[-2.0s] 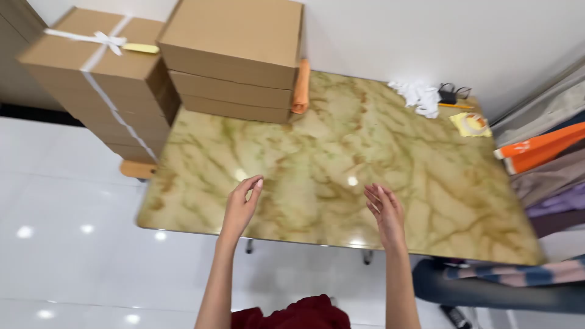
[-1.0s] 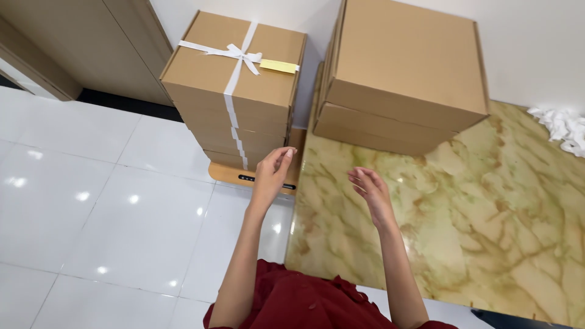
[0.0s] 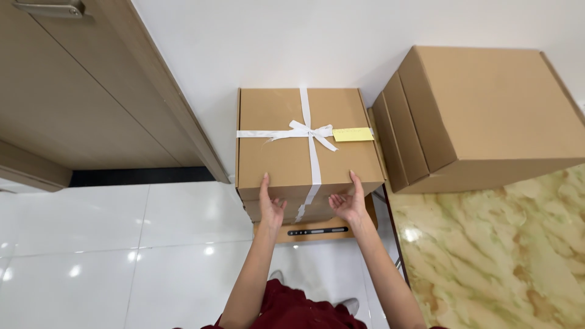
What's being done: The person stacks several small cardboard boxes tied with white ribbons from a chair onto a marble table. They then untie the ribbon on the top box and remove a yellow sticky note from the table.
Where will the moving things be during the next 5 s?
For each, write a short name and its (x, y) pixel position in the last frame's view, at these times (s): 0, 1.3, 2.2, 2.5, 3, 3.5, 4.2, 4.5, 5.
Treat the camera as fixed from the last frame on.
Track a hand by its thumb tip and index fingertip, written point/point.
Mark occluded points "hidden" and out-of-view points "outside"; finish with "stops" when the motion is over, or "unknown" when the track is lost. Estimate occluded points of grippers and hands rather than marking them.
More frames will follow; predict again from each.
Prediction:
cardboard box with white ribbon: (307, 139) (466, 261) (483, 250) (481, 245) (469, 241) (484, 250) stops
cardboard box with white ribbon: (303, 206) (303, 206) (303, 206) (303, 206) (303, 206) (303, 206) (304, 149) (301, 148) (298, 152)
left hand: (267, 171)/(264, 187) (388, 298)/(379, 283) (437, 266)/(405, 254) (448, 275)/(413, 251) (430, 268)/(408, 252) (356, 235)/(352, 226) (256, 181)/(255, 196) (247, 178)/(256, 197) (224, 176)/(232, 185)
right hand: (350, 172)/(340, 194) outside/(524, 323) (542, 299)/(505, 298) (543, 296)/(498, 290) (524, 301)/(528, 302) (496, 265)/(487, 248) (358, 199)/(355, 195) (335, 196)/(332, 203) (319, 172)/(321, 186)

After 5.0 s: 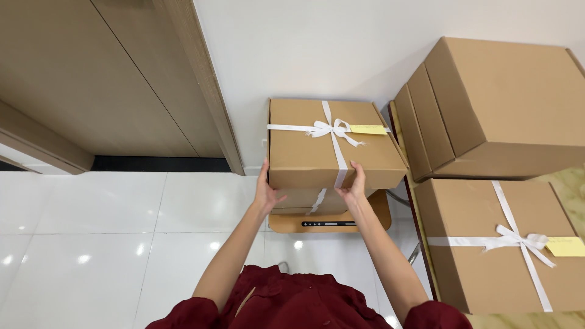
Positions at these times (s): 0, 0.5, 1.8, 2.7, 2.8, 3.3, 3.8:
cardboard box with white ribbon: (333, 139) (351, 166) (462, 218) outside outside (538, 237) (538, 238)
left hand: (267, 154)/(267, 167) (283, 182)/(292, 187) (373, 272)/(371, 251) (521, 281)/(491, 262) (522, 277)/(492, 258) (487, 248)/(461, 236) (508, 252)/(470, 237)
right hand: (354, 157)/(350, 174) (385, 202)/(381, 206) (519, 287)/(500, 273) outside outside outside/(554, 284) outside/(553, 286)

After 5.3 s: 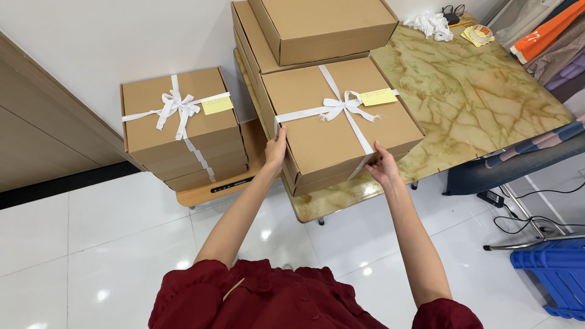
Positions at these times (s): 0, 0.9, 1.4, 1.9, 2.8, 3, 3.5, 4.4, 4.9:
plain cardboard box: (327, 20) (327, 20) (327, 20) outside outside outside (306, 0) stops
left hand: (290, 124)/(284, 133) (281, 125)/(266, 136) (258, 56)/(254, 70) (299, 25)/(288, 60) (275, 35)/(271, 62) (275, 32)/(269, 64) (272, 29)/(259, 49) (253, 37)/(253, 56) (188, 96)/(196, 103)
right hand: (376, 138)/(373, 149) (376, 128)/(403, 129) (364, 90)/(366, 87) (340, 55)/(335, 61) (319, 32)/(342, 46) (313, 37)/(338, 47) (309, 37)/(338, 47) (320, 39)/(324, 42) (297, 71)/(292, 65)

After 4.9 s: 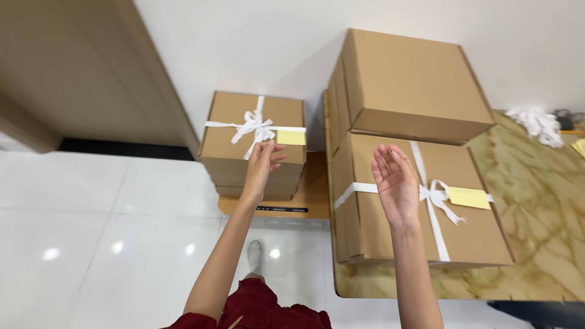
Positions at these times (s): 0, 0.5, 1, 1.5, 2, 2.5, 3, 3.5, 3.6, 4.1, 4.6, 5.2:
cardboard box with white ribbon: (254, 131) (254, 131) (261, 125) (256, 117) (252, 116) (264, 83) (382, 139) (459, 182) (458, 182) (448, 182) stops
left hand: (273, 141)/(276, 149) (217, 133)/(221, 141) (217, 139)/(209, 153) (211, 120)/(210, 144) (203, 129)/(206, 144) (180, 147)/(192, 149) (281, 172)/(285, 167) (394, 203)/(369, 194) (408, 203)/(374, 193) (395, 195)/(365, 198) (389, 186)/(362, 183) (377, 180)/(354, 174)
right hand: (395, 156)/(390, 147) (329, 138)/(328, 132) (290, 128)/(296, 127) (289, 130)/(291, 132) (288, 143)/(290, 148) (291, 121)/(300, 136) (434, 205)/(418, 208) (501, 233)/(482, 236) (495, 227)/(484, 230) (466, 221)/(492, 248) (459, 225)/(483, 251) (458, 229)/(478, 252)

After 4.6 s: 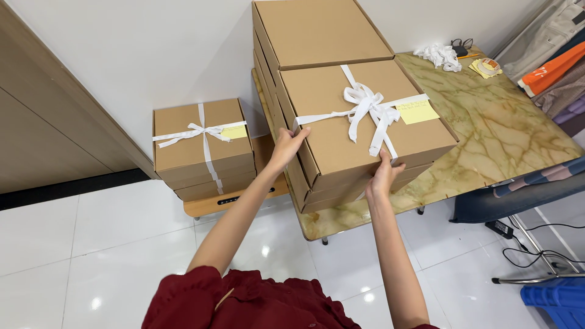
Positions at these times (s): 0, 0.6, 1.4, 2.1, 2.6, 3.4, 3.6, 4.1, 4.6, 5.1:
cardboard box with white ribbon: (366, 116) (368, 117) (357, 128) stops
cardboard box with white ribbon: (203, 136) (203, 136) (203, 136) (203, 136) (204, 132) (202, 127) (209, 129) (192, 119) (195, 45) (348, 70)
left hand: (312, 128)/(294, 137) (304, 128)/(287, 132) (236, 129)/(236, 133) (129, 138)/(136, 144) (166, 151)/(159, 163) (161, 144)/(169, 166) (168, 147)/(177, 165) (149, 161)/(161, 173) (119, 133)/(146, 135) (265, 120)/(265, 132)
right hand: (379, 145)/(406, 163) (380, 150)/(403, 165) (310, 126)/(317, 114) (214, 93)/(214, 92) (211, 99)/(211, 100) (228, 127)/(226, 128) (231, 139)/(229, 141) (221, 136)/(242, 154) (228, 90)/(265, 105) (375, 106)/(378, 127)

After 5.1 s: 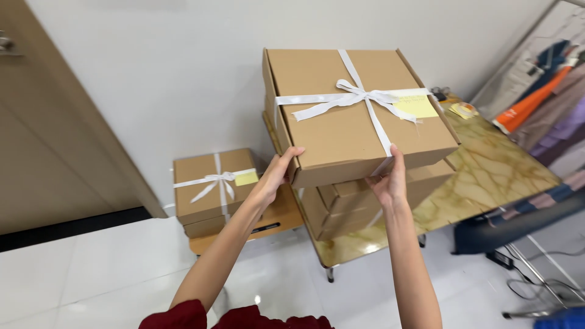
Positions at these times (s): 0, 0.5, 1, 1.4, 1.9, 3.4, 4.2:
cardboard box with white ribbon: (361, 109) (387, 125) (385, 127) (382, 128) (385, 130) (383, 142) (383, 142)
cardboard box with white ribbon: (217, 183) (217, 183) (217, 183) (217, 183) (217, 183) (217, 183) (211, 172)
left hand: (307, 146)/(297, 159) (359, 144)/(339, 162) (358, 149)/(333, 175) (352, 139)/(322, 138) (343, 143)/(319, 142) (163, 176)/(166, 181) (183, 197)/(181, 217)
right hand: (392, 136)/(390, 154) (440, 142)/(435, 171) (420, 150)/(436, 177) (406, 156)/(435, 170) (407, 158)/(435, 171) (242, 137)/(242, 136) (247, 157)/(246, 158)

